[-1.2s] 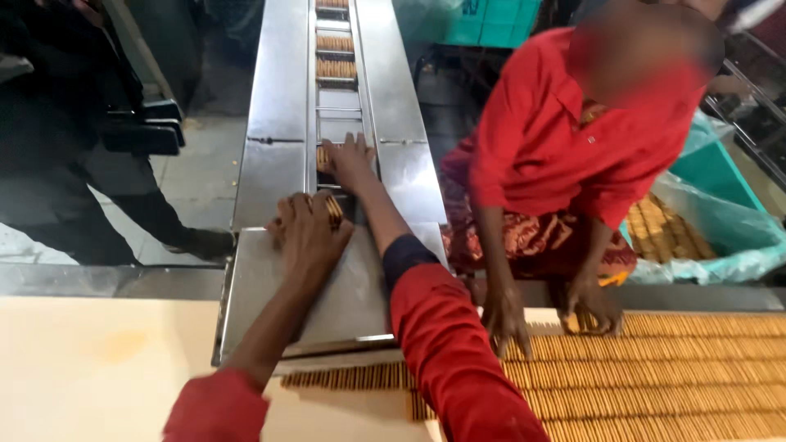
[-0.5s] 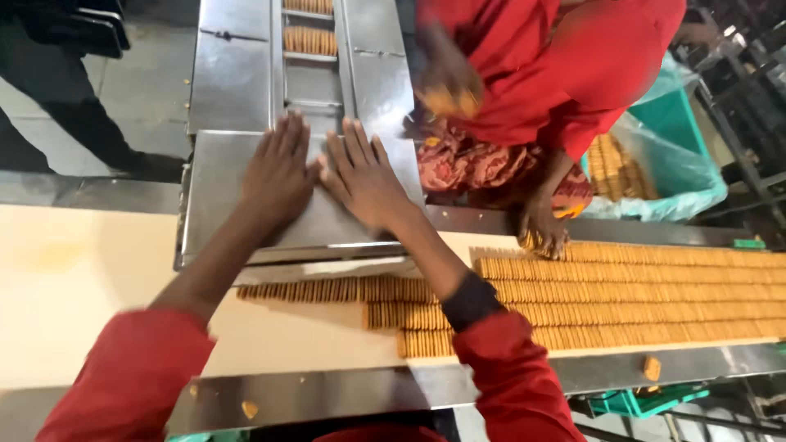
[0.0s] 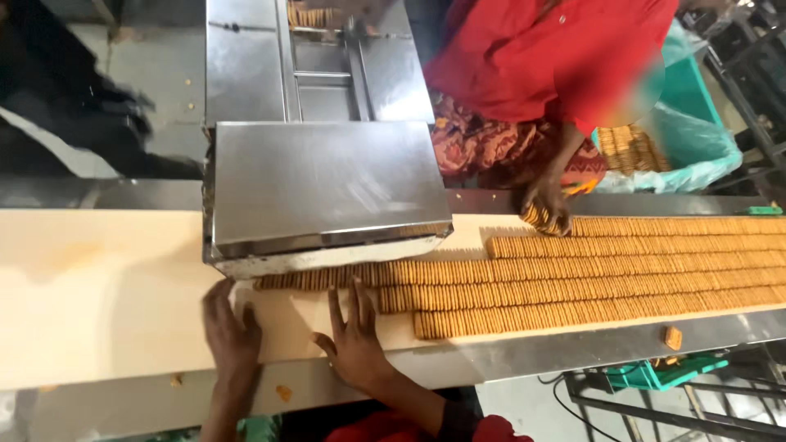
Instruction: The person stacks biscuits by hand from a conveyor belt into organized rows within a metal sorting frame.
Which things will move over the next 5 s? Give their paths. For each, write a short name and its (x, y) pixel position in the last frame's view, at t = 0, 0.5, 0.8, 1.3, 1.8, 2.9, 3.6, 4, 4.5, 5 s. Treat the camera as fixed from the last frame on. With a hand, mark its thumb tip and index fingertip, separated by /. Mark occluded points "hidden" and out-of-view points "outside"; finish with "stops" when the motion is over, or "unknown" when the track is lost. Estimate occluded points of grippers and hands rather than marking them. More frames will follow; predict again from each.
stack of biscuits: (298, 281) (283, 285) (283, 287) (303, 320) (314, 165) (338, 39) hidden hidden hidden hidden
stack of biscuits: hidden hidden hidden hidden hidden (388, 337) (407, 337) (399, 336) (401, 323) (313, 140)
left hand: (248, 304)/(231, 279) (270, 299)/(245, 276) (277, 303)/(252, 271) (300, 333)/(295, 294) (330, 193)/(311, 149) (355, 252)/(349, 216) (393, 363)/(385, 327) (385, 363)/(385, 329) (375, 324)/(382, 291) (336, 169)/(316, 133)
right hand: (313, 336)/(335, 287) (303, 311)/(331, 269) (302, 306)/(317, 265) (314, 329)/(308, 297) (331, 124)/(321, 93) (379, 282)/(390, 234) (401, 372)/(439, 347) (398, 363)/(409, 331) (402, 331)/(403, 289) (312, 122)/(311, 78)

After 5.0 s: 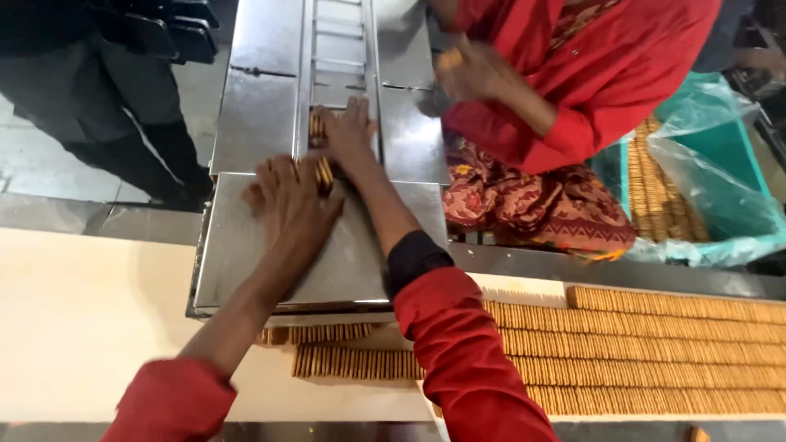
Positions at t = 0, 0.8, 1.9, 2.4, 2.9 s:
stack of biscuits: (319, 176) (369, 72) hidden hidden hidden
stack of biscuits: (346, 362) (346, 362) (353, 338) (383, 272) (492, 133)
left hand: (339, 201)/(321, 166) (348, 284)/(342, 246) (337, 349)/(332, 309) (360, 272)/(357, 241) (447, 167)/(444, 132)
right hand: (317, 153)/(319, 112) (362, 331)/(391, 285) (358, 345)/(356, 307) (395, 276)/(385, 236) (447, 120)/(450, 99)

